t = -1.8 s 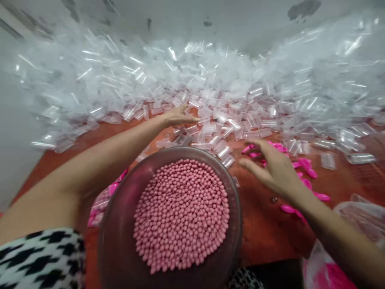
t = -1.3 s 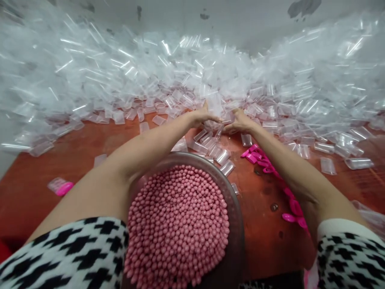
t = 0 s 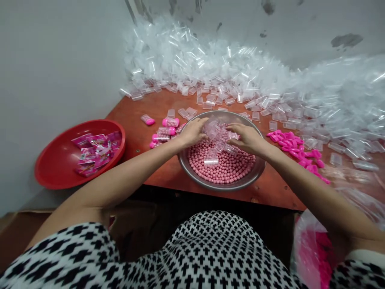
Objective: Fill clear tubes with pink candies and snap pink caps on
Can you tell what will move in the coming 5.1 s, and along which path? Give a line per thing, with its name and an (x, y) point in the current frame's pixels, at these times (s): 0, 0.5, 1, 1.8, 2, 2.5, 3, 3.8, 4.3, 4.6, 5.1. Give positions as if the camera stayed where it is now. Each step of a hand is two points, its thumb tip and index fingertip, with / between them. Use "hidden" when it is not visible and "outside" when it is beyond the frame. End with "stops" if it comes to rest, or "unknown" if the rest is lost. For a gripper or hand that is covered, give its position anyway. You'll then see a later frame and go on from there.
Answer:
clear plastic tube: hidden hidden (202, 109) (218, 131) (223, 138) (231, 149) (228, 147) (232, 146) (238, 150) (235, 150) (236, 146)
pink flip cap: hidden hidden hidden hidden hidden hidden hidden (275, 159) (262, 145) (244, 150) (245, 148)
left hand: (207, 138)/(210, 119) (209, 135)/(210, 126) (210, 112)/(204, 114) unknown
right hand: (228, 140)/(223, 129) (223, 128)/(218, 126) (237, 132)/(236, 132) (227, 142)/(221, 138) (260, 143)/(253, 139) (314, 161)/(308, 160) (290, 150)/(286, 147) (277, 155)/(276, 150) (266, 148)/(265, 137) (248, 153)/(243, 144) (251, 155)/(246, 142)

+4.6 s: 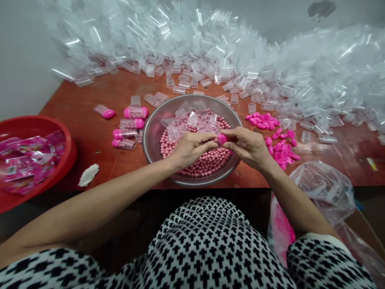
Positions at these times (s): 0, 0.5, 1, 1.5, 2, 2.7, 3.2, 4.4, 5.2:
clear plastic tube: (212, 140) (213, 136) (216, 139) (214, 137) (139, 107) (126, 123) stops
pink flip cap: (222, 139) (223, 136) (227, 141) (224, 138) (151, 107) (137, 122) stops
pink flip cap: hidden hidden hidden hidden hidden hidden hidden (259, 108) (230, 125)
left hand: (219, 144)/(223, 142) (219, 138)/(223, 137) (222, 146)/(225, 139) (217, 141)/(222, 137) (145, 114)/(149, 110) (184, 130)/(185, 130) unknown
right hand: (223, 144)/(218, 134) (226, 146)/(221, 131) (236, 136)/(220, 136) (221, 136)/(218, 138) (214, 128)/(210, 119) (214, 132)/(212, 128) (264, 126)/(261, 127) (260, 113)/(260, 113) (234, 132)/(248, 130)

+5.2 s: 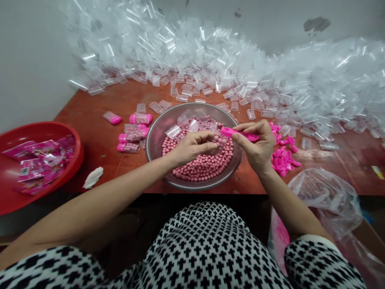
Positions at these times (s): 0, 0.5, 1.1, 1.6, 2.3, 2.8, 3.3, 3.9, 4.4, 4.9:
clear plastic tube: (218, 142) (220, 144) (215, 145) (214, 150) (217, 144) (216, 143) (167, 120) (137, 125) stops
pink flip cap: (229, 132) (226, 139) (223, 144) (222, 150) (227, 145) (227, 144) (178, 115) (147, 125) stops
clear plastic tube: hidden hidden hidden hidden hidden hidden hidden hidden (209, 127) (215, 137)
left hand: (221, 147)/(223, 143) (221, 151)/(225, 149) (218, 150)/(223, 147) (219, 152)/(224, 151) (222, 150)/(225, 145) (217, 147)/(222, 143) (169, 123)/(173, 119) (184, 126)/(178, 123) (211, 132)/(207, 123) (200, 154)/(195, 160)
right hand: (231, 138)/(245, 137) (228, 139)/(228, 134) (219, 150)/(222, 144) (221, 155)/(226, 155) (238, 143)/(228, 138) (220, 137)/(217, 144) (232, 119)/(216, 132) (223, 131)/(218, 134) (218, 131)/(217, 125) (259, 141)/(255, 137)

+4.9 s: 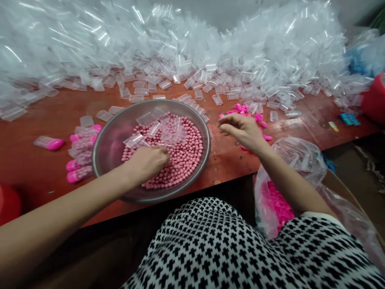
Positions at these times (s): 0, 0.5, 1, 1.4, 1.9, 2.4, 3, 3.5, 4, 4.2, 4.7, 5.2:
clear plastic tube: (175, 136) (182, 144) (187, 144) (186, 143) (183, 139) (182, 143) (175, 137) (177, 135) (180, 136) (174, 130) (129, 134) (161, 143)
pink flip cap: hidden (223, 117) (222, 129) (219, 138) (219, 115) (193, 139) (187, 133) (190, 133) (193, 134) (188, 128) (146, 129) (176, 139)
left hand: (166, 158)/(164, 165) (188, 146)/(187, 143) (183, 151)/(186, 147) (184, 150)/(187, 148) (176, 146)/(181, 139) (177, 151)/(183, 145) (172, 145)/(178, 139) (172, 149)/(176, 140) (171, 147)/(175, 139) (164, 143)/(168, 136) (103, 144)/(108, 133) (145, 153)/(152, 145)
right hand: (219, 128)/(216, 125) (225, 117)/(224, 114) (220, 130)/(224, 131) (219, 140)/(219, 136) (206, 124)/(205, 115) (178, 151)/(184, 147) (171, 145)/(169, 140) (177, 135)/(176, 135) (163, 137)/(169, 142) (154, 126)/(158, 138) (142, 142)/(140, 141) (130, 147)/(141, 152)

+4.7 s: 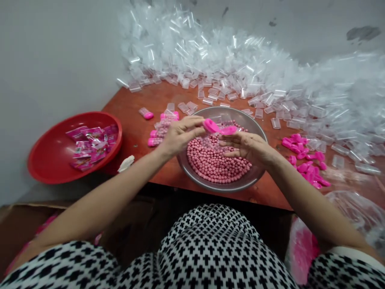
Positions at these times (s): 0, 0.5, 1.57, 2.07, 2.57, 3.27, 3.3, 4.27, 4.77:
clear plastic tube: (202, 126) (222, 142) (171, 113) stops
pink flip cap: (211, 126) (233, 143) (180, 115) stops
clear plastic tube: hidden hidden (203, 133) (227, 137) (238, 144) (255, 153) (257, 154) (249, 151) (235, 151)
left hand: (207, 129)/(208, 122) (231, 147)/(233, 142) (201, 134)/(203, 133) (223, 143)/(221, 135) (217, 153)/(215, 155) (263, 154)/(252, 150) (264, 155)/(252, 151) (253, 157)/(256, 152) (236, 156)/(237, 157)
right hand: (241, 138)/(226, 136) (230, 138)/(226, 144) (241, 131)/(232, 134) (226, 142)/(224, 137) (292, 150)/(285, 147) (290, 153)/(288, 148) (291, 152)/(288, 146) (265, 151)/(263, 138) (262, 147)/(261, 138)

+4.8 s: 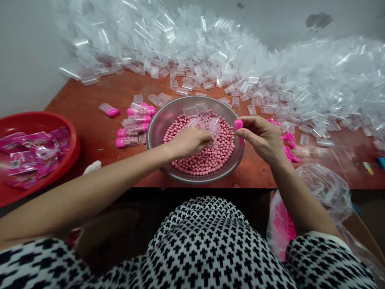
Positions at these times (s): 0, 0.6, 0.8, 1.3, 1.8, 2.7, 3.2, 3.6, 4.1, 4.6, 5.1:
clear plastic tube: (213, 142) (219, 136) (222, 137) (216, 139) (215, 132) (221, 134) (224, 135) (226, 137) (220, 135) (216, 134) (222, 136)
pink flip cap: (239, 124) (241, 127) (238, 129) (226, 138) (223, 124) (242, 127) (254, 126) (237, 131) (228, 132) (223, 133) (232, 138)
left hand: (214, 147)/(216, 148) (222, 143)/(225, 137) (224, 143)/(229, 137) (221, 144)/(226, 143) (222, 133)/(223, 131) (217, 147)/(217, 150) (228, 143)/(228, 135) (229, 142)/(232, 138) (226, 140)/(230, 137) (224, 138)/(228, 137) (227, 142)/(231, 138)
right hand: (234, 134)/(234, 125) (239, 134)/(239, 125) (235, 137)/(233, 123) (226, 145)/(223, 136) (239, 133)/(230, 117) (242, 129)/(239, 124) (254, 128)/(252, 123) (237, 136)/(232, 129) (229, 137)/(225, 132) (226, 139)/(223, 132) (243, 136)/(230, 132)

